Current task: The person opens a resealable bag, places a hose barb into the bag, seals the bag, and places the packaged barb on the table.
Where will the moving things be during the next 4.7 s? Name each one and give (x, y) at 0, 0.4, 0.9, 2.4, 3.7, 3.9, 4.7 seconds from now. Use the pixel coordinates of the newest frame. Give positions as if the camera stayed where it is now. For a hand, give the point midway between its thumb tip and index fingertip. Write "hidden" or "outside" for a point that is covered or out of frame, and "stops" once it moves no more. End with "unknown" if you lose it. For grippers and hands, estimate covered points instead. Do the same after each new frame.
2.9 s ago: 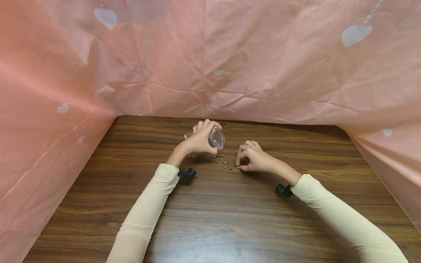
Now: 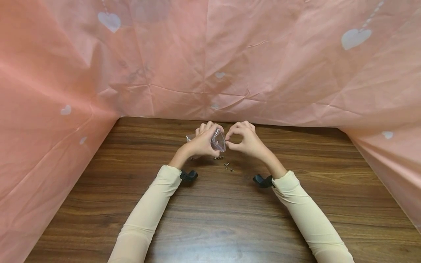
right hand: (231, 143) (230, 141) (229, 140) (227, 142) (227, 143) (229, 145) (234, 159)

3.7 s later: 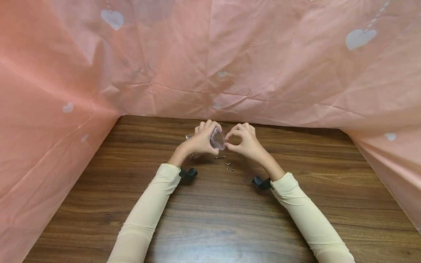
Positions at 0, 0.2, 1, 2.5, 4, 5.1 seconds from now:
small metal hose barb: (232, 170) (232, 170) (232, 170) (232, 170) (234, 163) (234, 152)
right hand: (229, 143) (231, 144) (236, 159) (238, 172) (239, 165) (239, 153)

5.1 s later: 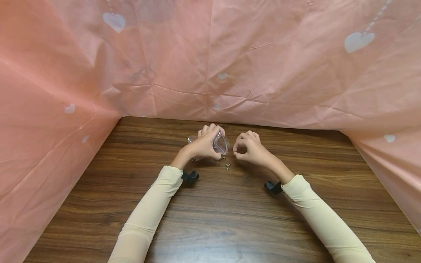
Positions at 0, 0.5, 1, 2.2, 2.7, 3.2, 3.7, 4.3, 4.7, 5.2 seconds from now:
small metal hose barb: (234, 153) (234, 145) (232, 142) (230, 141) (227, 143) (227, 144) (226, 144) hidden hidden hidden
right hand: (239, 154) (239, 146) (237, 142) (234, 141) (232, 143) (232, 144) (231, 145) (232, 144) (233, 144) (236, 150)

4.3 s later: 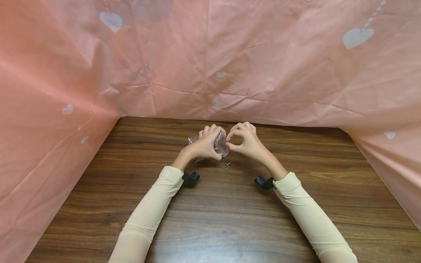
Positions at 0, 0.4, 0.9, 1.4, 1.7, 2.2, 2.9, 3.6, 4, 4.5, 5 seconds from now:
right hand: (231, 143) (232, 143) (235, 149) (236, 157) (235, 161) (233, 164) stops

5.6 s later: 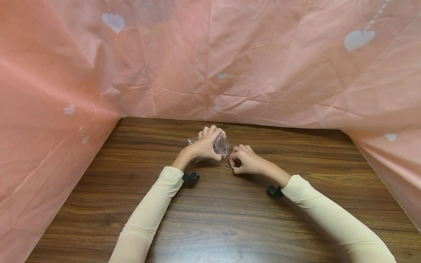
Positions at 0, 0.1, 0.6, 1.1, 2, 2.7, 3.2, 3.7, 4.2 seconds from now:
small metal hose barb: (231, 167) (232, 167) (233, 167) (234, 159) (233, 145) (231, 144) (229, 145) stops
right hand: (239, 169) (239, 169) (241, 169) (240, 160) (238, 147) (236, 146) (235, 146) stops

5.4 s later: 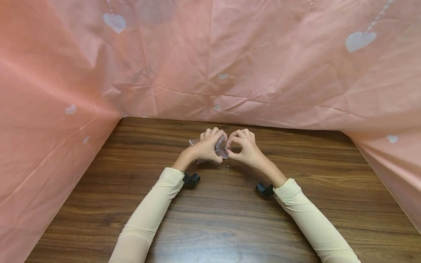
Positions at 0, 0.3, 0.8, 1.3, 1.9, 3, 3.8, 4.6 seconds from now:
right hand: (231, 150) (231, 150) (231, 150) (231, 149) (235, 150) (233, 168) (232, 171) (234, 174)

